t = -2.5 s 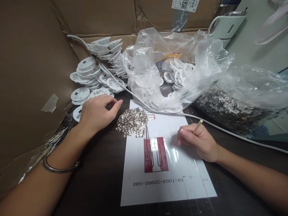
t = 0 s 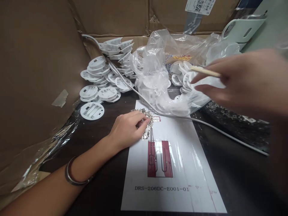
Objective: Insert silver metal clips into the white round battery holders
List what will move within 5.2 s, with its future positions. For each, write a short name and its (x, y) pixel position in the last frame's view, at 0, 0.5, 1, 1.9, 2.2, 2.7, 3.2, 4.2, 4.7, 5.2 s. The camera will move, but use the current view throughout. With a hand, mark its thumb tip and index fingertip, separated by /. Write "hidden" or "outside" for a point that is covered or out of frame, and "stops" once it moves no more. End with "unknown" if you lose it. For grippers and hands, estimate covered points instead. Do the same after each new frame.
wooden stick: (212, 73) (170, 91) (169, 91) (153, 115) (157, 108) (151, 116) (159, 111) (159, 110) (182, 104) (187, 100)
white round battery holder: hidden hidden hidden (145, 113) (137, 106) (137, 105) (139, 107) (141, 108) (148, 114) (149, 115)
left hand: (147, 121)/(146, 124) (148, 120)/(145, 125) (148, 121)/(146, 125) (144, 118)/(146, 106) (139, 110)/(137, 106) (139, 111)/(137, 104) (140, 112)/(138, 104) (141, 113)/(140, 107) (147, 122)/(146, 102) (154, 130)/(146, 104)
right hand: (193, 89)/(190, 86) (173, 103)/(174, 103) (169, 102)/(172, 101) (149, 120)/(148, 114) (159, 119)/(156, 122) (153, 125)/(153, 128) (154, 119)/(151, 123) (152, 120)/(150, 123) (163, 117)/(161, 118) (162, 113)/(161, 113)

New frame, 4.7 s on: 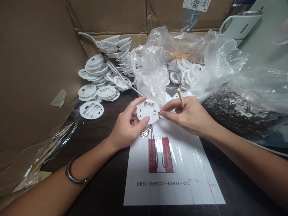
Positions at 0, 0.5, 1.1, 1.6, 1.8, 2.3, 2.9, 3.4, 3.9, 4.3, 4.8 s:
wooden stick: (181, 100) (186, 96) (186, 117) (184, 129) (183, 126) (176, 103) (179, 101) (175, 103) (175, 103) (177, 101) (177, 101)
white round battery holder: (148, 112) (149, 112) (146, 114) (146, 114) (146, 114) (145, 116) (148, 120) (151, 124) (150, 122) (147, 119) (147, 119)
silver metal spring clip: (159, 115) (160, 110) (155, 116) (156, 121) (154, 121) (155, 120) (157, 116) (158, 119) (156, 118) stops
left hand: (147, 119)/(146, 99) (154, 126)/(146, 101) (156, 129)/(145, 101) (156, 130)/(145, 100) (156, 130)/(144, 100) (159, 132)/(145, 102) (159, 133)/(154, 105) (159, 133)/(159, 110) (160, 134)/(157, 108) (159, 132)/(152, 102) (160, 135)/(152, 103)
right hand: (162, 114)/(161, 115) (161, 110)/(160, 110) (161, 116)/(158, 119) (162, 121)/(157, 123) (161, 122)/(157, 124) (156, 123)/(159, 118) (159, 120)/(160, 121) (161, 121)/(163, 125) (158, 121)/(165, 122) (157, 118)/(161, 121) (157, 120)/(160, 120)

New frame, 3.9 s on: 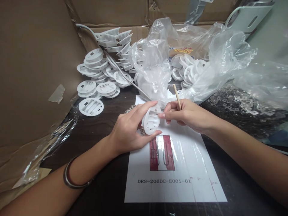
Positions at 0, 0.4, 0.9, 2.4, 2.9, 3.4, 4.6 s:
wooden stick: (178, 99) (180, 97) (181, 97) (261, 118) hidden hidden (169, 131)
white round battery holder: (152, 119) (149, 115) (148, 116) (143, 117) (138, 117) (139, 117) (148, 128)
left hand: (161, 131)/(159, 104) (160, 130)/(154, 98) (162, 133)/(154, 98) (156, 118)/(147, 110) (148, 107)/(143, 111) (151, 111)/(146, 112) (160, 124)/(158, 123)
right hand: (160, 118)/(167, 119) (159, 114)/(163, 118) (159, 116)/(162, 117) (180, 126)/(175, 133) unknown

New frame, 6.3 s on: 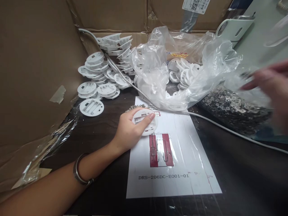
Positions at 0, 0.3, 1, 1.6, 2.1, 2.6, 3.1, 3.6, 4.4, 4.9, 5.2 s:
wooden stick: hidden (189, 114) (176, 126) (174, 124) (179, 119) (198, 111) (193, 122) (190, 121) (187, 124) stops
left hand: (154, 115)/(153, 116) (154, 115)/(153, 118) (151, 112)/(153, 114) (155, 118)/(157, 115) (158, 120)/(155, 117) (154, 114)/(152, 115) (156, 119)/(154, 116) stops

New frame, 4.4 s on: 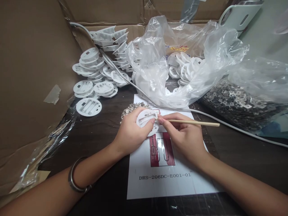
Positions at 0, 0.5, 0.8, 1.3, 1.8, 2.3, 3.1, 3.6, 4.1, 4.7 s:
white round battery holder: (148, 122) (147, 120) (147, 121) (149, 124) (147, 124) (147, 126) (149, 126) (149, 125) (149, 124) (151, 128)
left hand: (154, 120)/(153, 116) (153, 117)/(150, 116) (154, 118)/(151, 116) (156, 120)/(154, 118) (157, 120)/(154, 120) (156, 121)/(153, 121) (155, 122)/(154, 121) (156, 122)/(154, 120) (154, 122)/(153, 120) (154, 125)/(152, 126)

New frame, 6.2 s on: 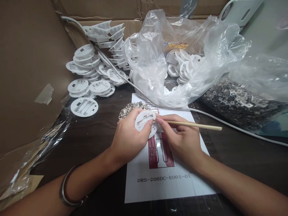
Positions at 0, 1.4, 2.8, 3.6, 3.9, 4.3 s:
wooden stick: (189, 124) (201, 143) (169, 121) (169, 121) (172, 122) (169, 125)
white round battery holder: (146, 124) (157, 116) (149, 116) (147, 117) stops
left hand: (150, 120)/(149, 118) (163, 129)/(152, 107) (163, 130)/(151, 102) (160, 130)/(150, 102) (159, 131)/(150, 102) (159, 130)/(154, 103)
right hand: (160, 121)/(155, 122) (173, 119)/(170, 112) (172, 119)/(176, 117) (172, 119)/(173, 121) (169, 124)/(168, 122) (167, 126)/(168, 126)

